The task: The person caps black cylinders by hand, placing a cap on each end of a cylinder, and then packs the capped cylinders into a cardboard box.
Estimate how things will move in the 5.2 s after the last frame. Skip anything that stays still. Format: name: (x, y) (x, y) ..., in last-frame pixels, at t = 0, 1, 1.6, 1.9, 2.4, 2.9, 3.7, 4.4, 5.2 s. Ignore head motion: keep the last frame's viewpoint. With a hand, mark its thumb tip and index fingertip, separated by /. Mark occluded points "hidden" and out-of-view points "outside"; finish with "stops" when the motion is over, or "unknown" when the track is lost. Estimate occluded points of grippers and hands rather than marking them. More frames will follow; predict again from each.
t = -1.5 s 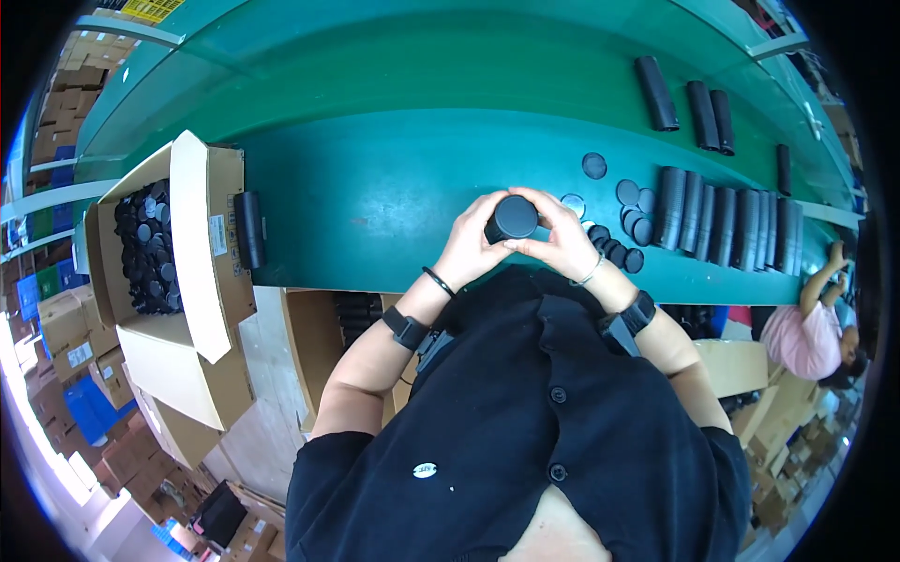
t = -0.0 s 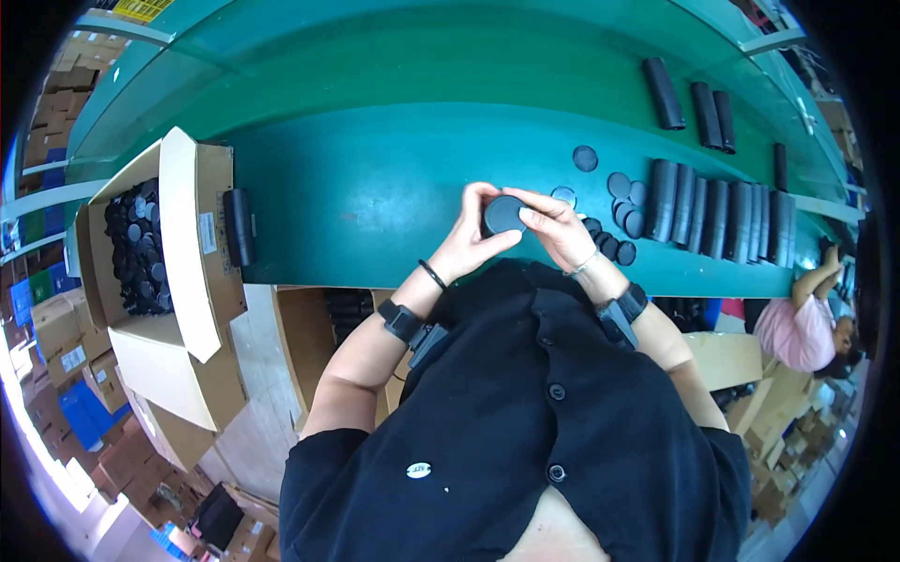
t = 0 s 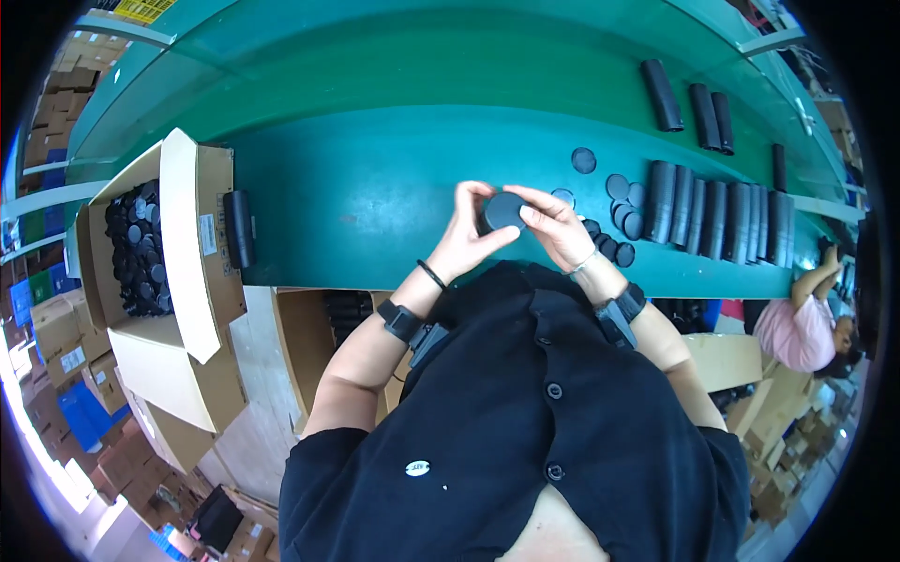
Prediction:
black capped cylinder: (502, 214) (491, 209) (507, 212) (508, 210) (499, 218) (516, 222) (486, 207) (635, 65) (661, 75)
black capped cylinder: (238, 229) (238, 229) (238, 229) (238, 229) (238, 229) (238, 229) (238, 229) (242, 197) (478, 182)
left hand: (512, 226)/(496, 191) (506, 229)/(485, 172) (510, 225)/(494, 182) (512, 222)/(497, 175) (507, 227)/(493, 179) (515, 235)/(509, 187) (445, 164)/(472, 154) (254, 204)/(229, 204) (482, 217)/(480, 165)
right hand: (524, 211)/(509, 186) (501, 209)/(501, 166) (504, 229)/(503, 176) (507, 228)/(507, 174) (501, 245)/(501, 174) (517, 242)/(516, 186) (504, 221)/(498, 170) (624, 97)/(646, 78) (501, 176)/(483, 160)

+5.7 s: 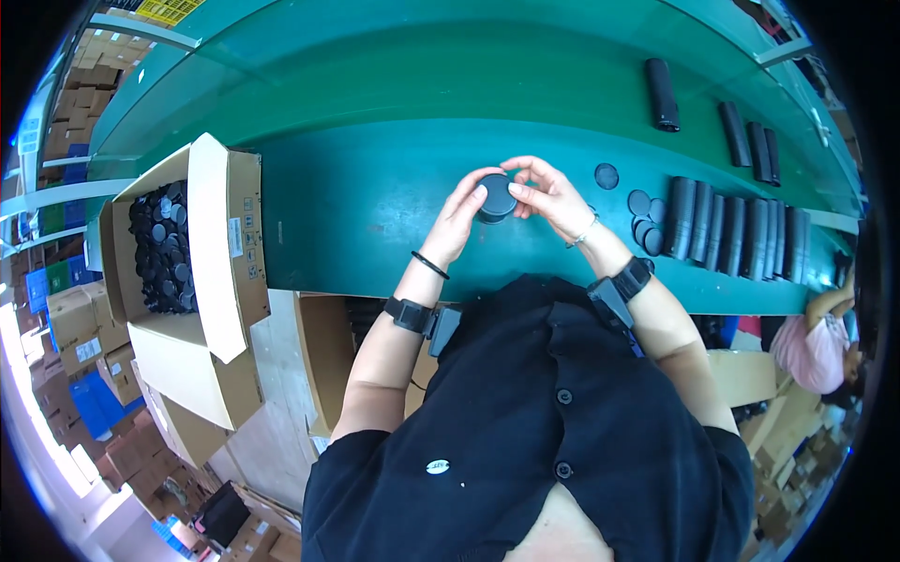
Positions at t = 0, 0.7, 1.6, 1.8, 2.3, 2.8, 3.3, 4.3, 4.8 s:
black capped cylinder: (494, 200) (496, 210) (511, 197) (510, 202) (509, 208) (520, 210) (533, 211) (522, 197) (627, 79)
left hand: (489, 192)/(495, 173) (483, 212)/(487, 171) (540, 214)/(513, 174) (526, 216)/(505, 172) (531, 226)/(509, 175) (544, 233)/(524, 181) (547, 234)/(533, 188) (472, 169)/(495, 159) (425, 208)/(434, 209)
right hand: (514, 186)/(505, 174) (509, 247)/(506, 190) (521, 236)/(514, 186) (523, 223)/(519, 165) (522, 231)/(512, 178) (533, 238)/(520, 183) (541, 229)/(534, 180) (543, 237)/(542, 186) (615, 110)/(643, 99)

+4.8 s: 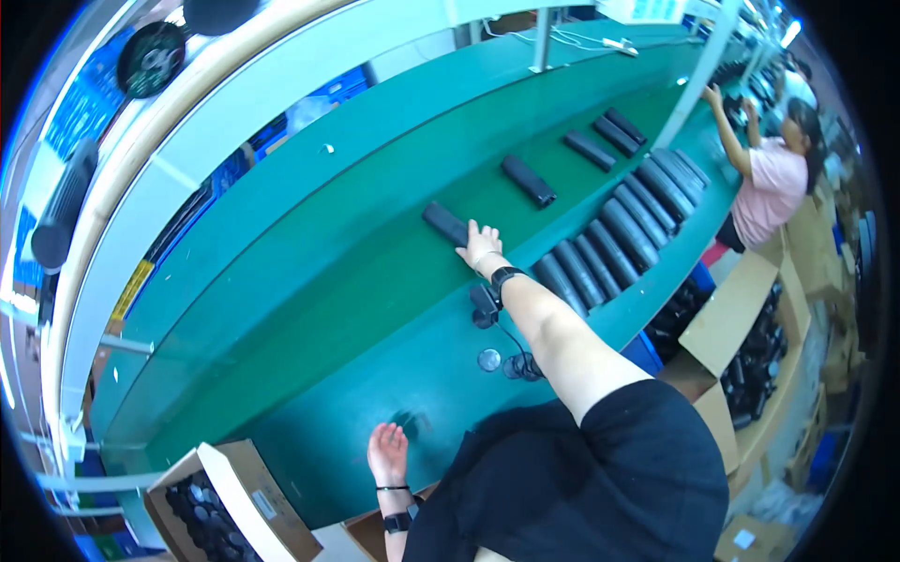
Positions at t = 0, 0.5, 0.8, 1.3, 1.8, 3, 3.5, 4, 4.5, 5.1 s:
black flanged tube: hidden hidden hidden (742, 402) (729, 384) (359, 298) (329, 297) (407, 260) stops
left hand: (377, 427)/(384, 423) (402, 380)/(413, 399) (489, 345)/(493, 354) (616, 350)/(619, 358) (676, 355)/(678, 360) (381, 279)/(346, 276) (334, 277)/(300, 285) (493, 284)/(484, 262) (658, 352)/(660, 345) (701, 350)/(701, 343)
right hand: (460, 251)/(474, 221) (624, 371)/(619, 370) (675, 433)/(673, 426) (743, 406)/(744, 402) (746, 372)/(751, 372) (649, 355)/(643, 344) (651, 372)/(645, 360) (707, 386)/(706, 379) (759, 384)/(761, 379) (772, 377)/(781, 367)

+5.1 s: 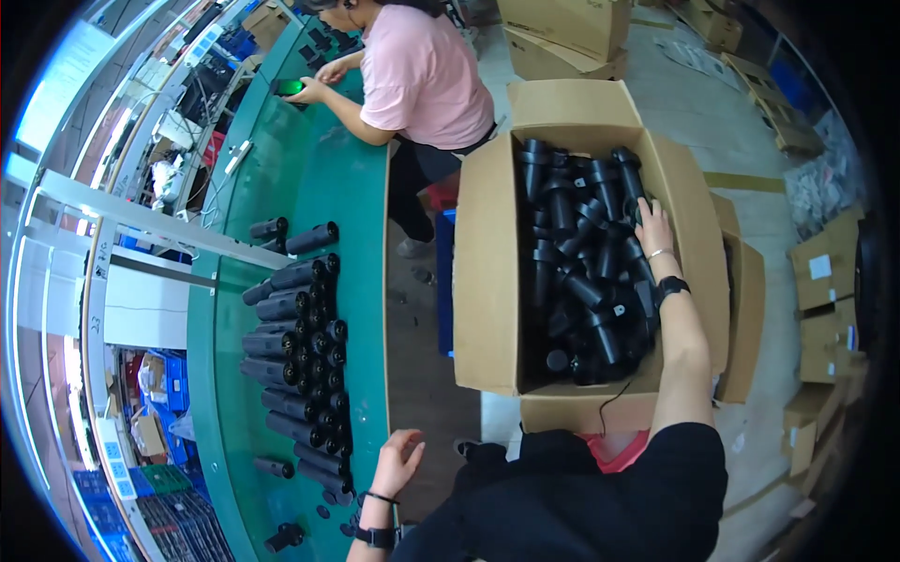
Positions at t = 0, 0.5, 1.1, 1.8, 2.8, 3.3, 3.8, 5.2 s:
black capped cylinder: (274, 466) (274, 466) (274, 466) (274, 466) (274, 466) (274, 466) (274, 466) (249, 406)
black flanged tube: (637, 214) (514, 388) (389, 462) outside outside stops
black flanged tube: hidden hidden (659, 245) (323, 546) (282, 559) outside (273, 552) (273, 552)
left hand: (424, 444)/(422, 433) (519, 413)/(501, 361) (422, 465)/(389, 440) outside outside outside outside outside
right hand: (641, 227)/(640, 202) (543, 373)/(535, 333) (643, 252)/(648, 259) (316, 558)/(296, 539) (288, 561)/(275, 560) outside (307, 478)/(310, 475) (261, 424)/(246, 415)

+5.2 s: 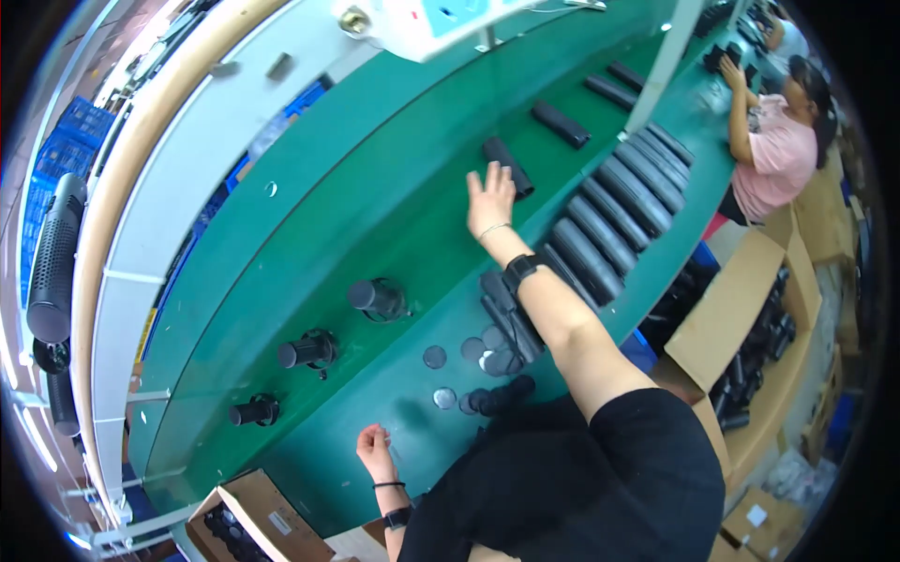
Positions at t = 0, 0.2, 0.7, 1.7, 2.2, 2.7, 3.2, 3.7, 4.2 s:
black capped cylinder: (508, 167) (525, 159) stops
black flanged tube: hidden hidden (760, 407) (777, 334) (486, 229) (482, 200) stops
left hand: (380, 429)/(379, 427) (399, 395)/(399, 391) (467, 382)/(468, 378) (541, 414)/(537, 408) (460, 434)/(456, 426) (422, 450)/(419, 444) (503, 410)/(475, 402) (524, 429)/(491, 424) (424, 519)/(418, 518)
right hand: (487, 194)/(481, 169) (506, 268)/(505, 253) (743, 426)/(746, 422) (772, 365)/(773, 347) (500, 219)/(494, 185) (420, 270)/(415, 256) (434, 325)/(431, 314) (435, 329)/(432, 321) (427, 469)/(427, 467)

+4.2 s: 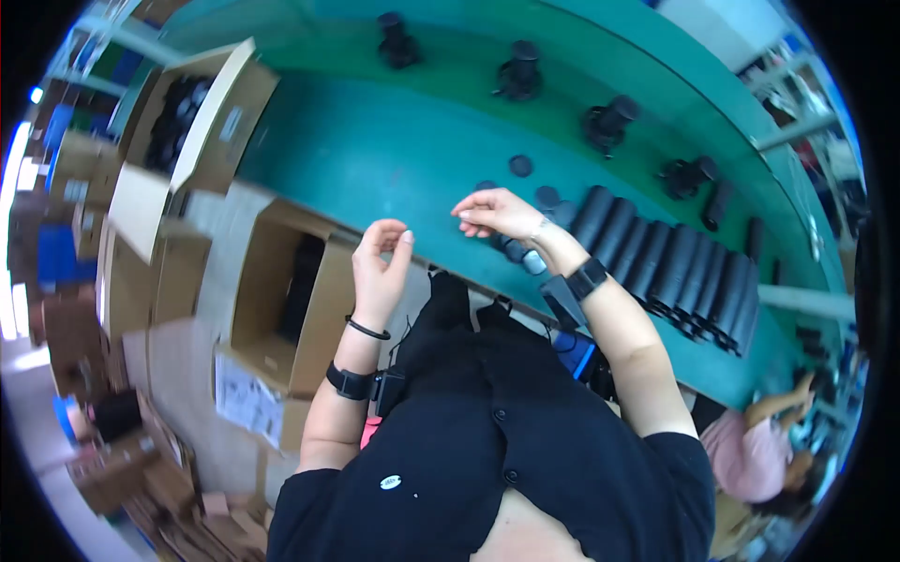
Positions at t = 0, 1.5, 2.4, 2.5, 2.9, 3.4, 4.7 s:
black perforated cylinder: hidden (332, 279) (332, 279) (332, 279) (332, 279) (336, 277) (266, 310)
black round cap: hidden hidden hidden hidden hidden (339, 264) (297, 271)
left hand: (410, 238)/(405, 231) (277, 345)/(280, 344) (327, 325)/(321, 327) (325, 324)/(317, 325) (325, 300)/(322, 296) (340, 278)/(336, 273) (279, 310)/(269, 306)
right hand: (460, 215)/(455, 217) (309, 293)/(319, 288) (339, 271)/(336, 264) (338, 273)/(334, 265) (335, 267)/(337, 259) (335, 267)/(338, 259) (290, 268)/(291, 266)

